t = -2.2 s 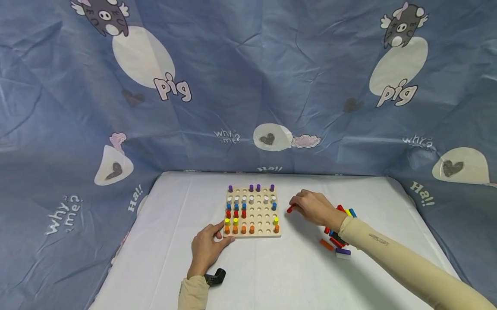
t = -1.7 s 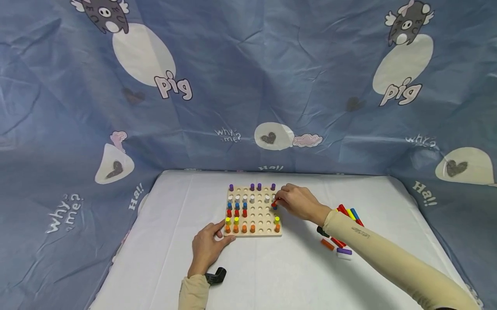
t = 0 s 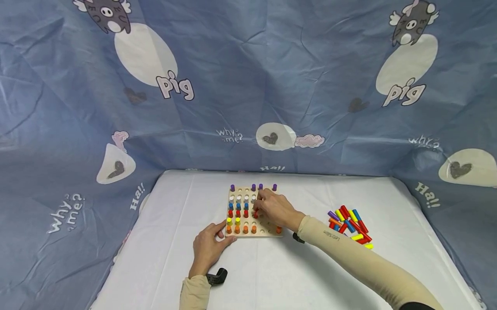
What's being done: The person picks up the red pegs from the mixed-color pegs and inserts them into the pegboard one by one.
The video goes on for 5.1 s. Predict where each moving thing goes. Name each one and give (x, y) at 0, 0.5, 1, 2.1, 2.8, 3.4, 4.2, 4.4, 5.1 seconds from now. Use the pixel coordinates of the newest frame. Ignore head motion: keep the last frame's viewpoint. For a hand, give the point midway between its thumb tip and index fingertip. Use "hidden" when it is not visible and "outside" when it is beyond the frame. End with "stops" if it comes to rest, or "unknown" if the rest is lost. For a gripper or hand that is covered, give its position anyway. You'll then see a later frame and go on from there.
right hand: (251, 211) (249, 212) (248, 214) (247, 214) (247, 213) (273, 197) (333, 202) (335, 205) (336, 210)

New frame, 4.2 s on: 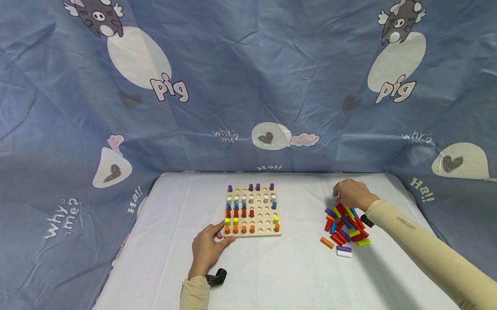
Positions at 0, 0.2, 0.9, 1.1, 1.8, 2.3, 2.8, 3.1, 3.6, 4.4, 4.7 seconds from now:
red peg: (342, 208) (342, 208) (342, 208) (341, 208) (340, 205) (337, 196) (330, 194) (319, 191) (302, 191) (276, 206) (269, 209)
right hand: (330, 199) (332, 202) (333, 207) (333, 207) (331, 208) (329, 201) (323, 196) (312, 190) (295, 191) (270, 206) (262, 209)

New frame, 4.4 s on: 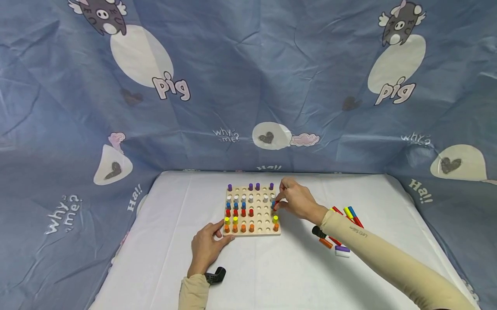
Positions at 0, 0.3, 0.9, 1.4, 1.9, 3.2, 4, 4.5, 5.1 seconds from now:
red peg: (276, 206) (269, 208) (261, 211) stops
right hand: (270, 206) (262, 208) (254, 210) (253, 211) (253, 211) (253, 214) (303, 194) (330, 204) (329, 211)

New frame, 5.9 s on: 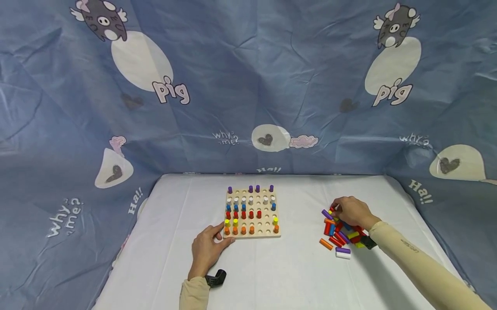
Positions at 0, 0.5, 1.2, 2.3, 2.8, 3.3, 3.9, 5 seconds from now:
red peg: (333, 208) (331, 205) (326, 199) (296, 205) (279, 209) (271, 211) stops
right hand: (327, 213) (321, 208) (317, 203) (288, 205) (272, 204) (264, 208) (261, 211) (261, 212)

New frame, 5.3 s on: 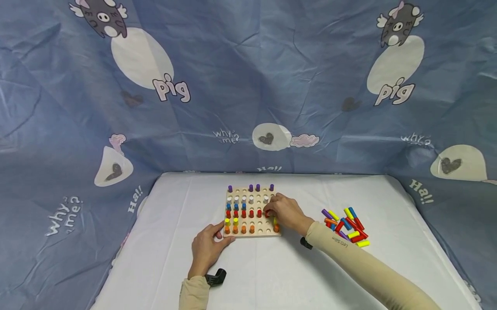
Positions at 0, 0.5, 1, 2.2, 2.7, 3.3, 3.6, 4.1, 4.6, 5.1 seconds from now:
red peg: (358, 223) (358, 223) (358, 223) (358, 223) (358, 223) (360, 222) (361, 221) (367, 220) (370, 213) (357, 206)
right hand: (261, 212) (261, 212) (264, 205) (351, 209) (351, 223) (351, 222) (352, 222) (359, 222) (356, 215) (348, 211)

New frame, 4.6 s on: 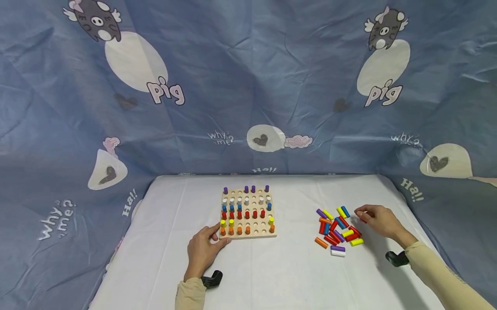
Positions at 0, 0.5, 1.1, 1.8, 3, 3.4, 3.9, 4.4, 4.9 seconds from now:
red peg: (363, 212) (350, 205) (326, 198) (297, 203) (272, 210) stops
right hand: (350, 214) (342, 210) (318, 202) (293, 203) (267, 211) (266, 211) stops

